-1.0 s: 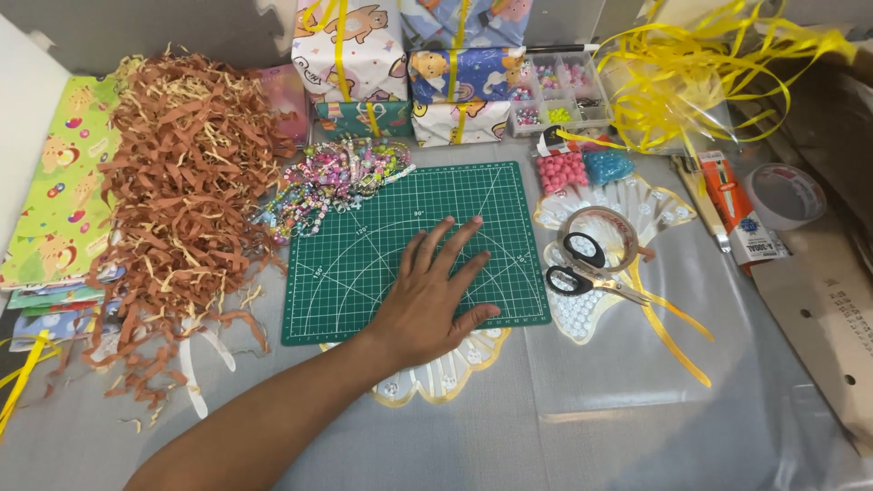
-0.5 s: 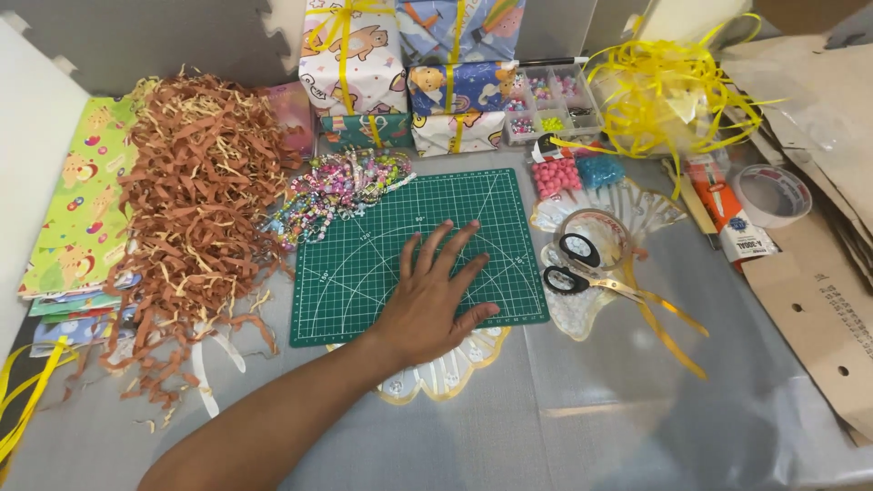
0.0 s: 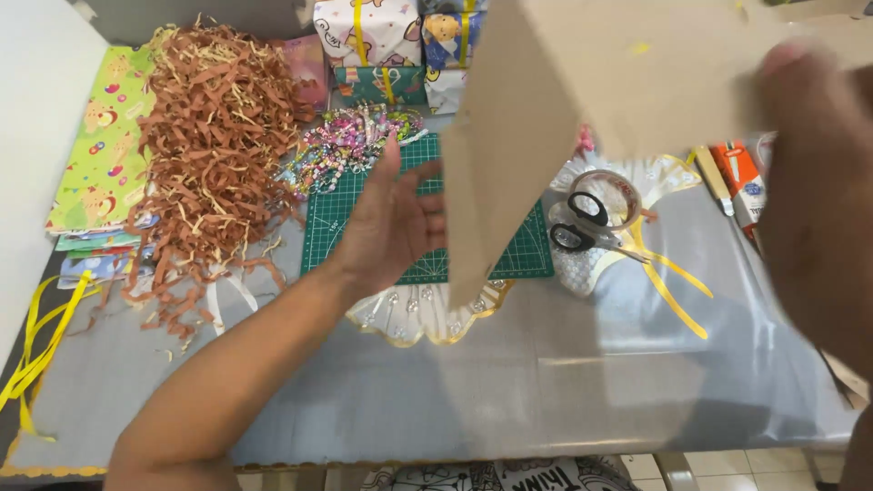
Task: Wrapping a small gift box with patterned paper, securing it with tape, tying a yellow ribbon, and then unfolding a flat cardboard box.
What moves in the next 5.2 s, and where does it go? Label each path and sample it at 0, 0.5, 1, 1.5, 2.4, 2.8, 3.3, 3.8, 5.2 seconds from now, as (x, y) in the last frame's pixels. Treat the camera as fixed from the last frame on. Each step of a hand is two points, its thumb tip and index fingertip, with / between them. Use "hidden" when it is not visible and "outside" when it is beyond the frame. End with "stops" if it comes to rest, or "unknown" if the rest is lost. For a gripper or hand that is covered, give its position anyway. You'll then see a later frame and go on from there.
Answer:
flat brown cardboard box: (559, 109) (426, 324) (456, 285) (472, 265) (467, 270) stops
black-handled scissors: (595, 232) (595, 232) (641, 203) (651, 194) stops
clear tape roll with brown core: (604, 200) (604, 200) (643, 172) (665, 172) stops
left hand: (390, 146)/(465, 166) (287, 296)/(271, 242) (315, 272)/(271, 217) (340, 239)/(308, 191) (398, 291)/(382, 220) (409, 267)/(398, 226) (412, 253)/(408, 208) (410, 254)/(405, 205) (314, 232)/(263, 223)
right hand: (788, 55)/(791, 157) (588, 258)/(580, 225) (632, 219)/(653, 184) (543, 250)/(535, 192) (497, 301)/(469, 227) (490, 306)/(462, 231) (487, 308)/(460, 231) (487, 307)/(459, 231) (533, 205)/(533, 191)

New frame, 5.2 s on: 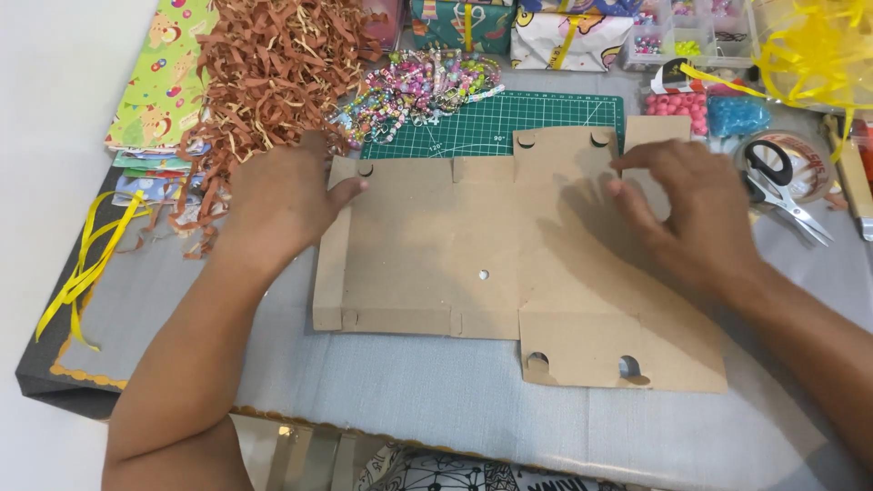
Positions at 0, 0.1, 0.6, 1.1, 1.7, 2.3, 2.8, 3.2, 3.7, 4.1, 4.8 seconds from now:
flat brown cardboard box: (516, 252) (516, 253) (510, 226) (502, 237) (500, 248) (499, 218) (495, 216) (502, 219) (499, 225) (498, 227) (494, 218)
left hand: (361, 181)/(310, 164) (367, 209)/(313, 171) (342, 136)/(329, 76) (431, 50)/(460, 26) (465, 235)/(438, 174) (453, 340)/(453, 271) (422, 308)/(400, 298) (390, 370)/(427, 329) (405, 328)/(373, 324) (351, 394)/(393, 347) (431, 326)/(460, 286)
right hand: (613, 184)/(615, 168) (636, 174)/(677, 148) (680, 183)/(720, 90) (691, 357)/(608, 253) (668, 383)/(616, 383) (626, 271)/(621, 281) (630, 303)/(663, 284) (676, 302)/(645, 289) (650, 299)/(647, 280) (631, 287)/(636, 281) (554, 310)/(534, 253)

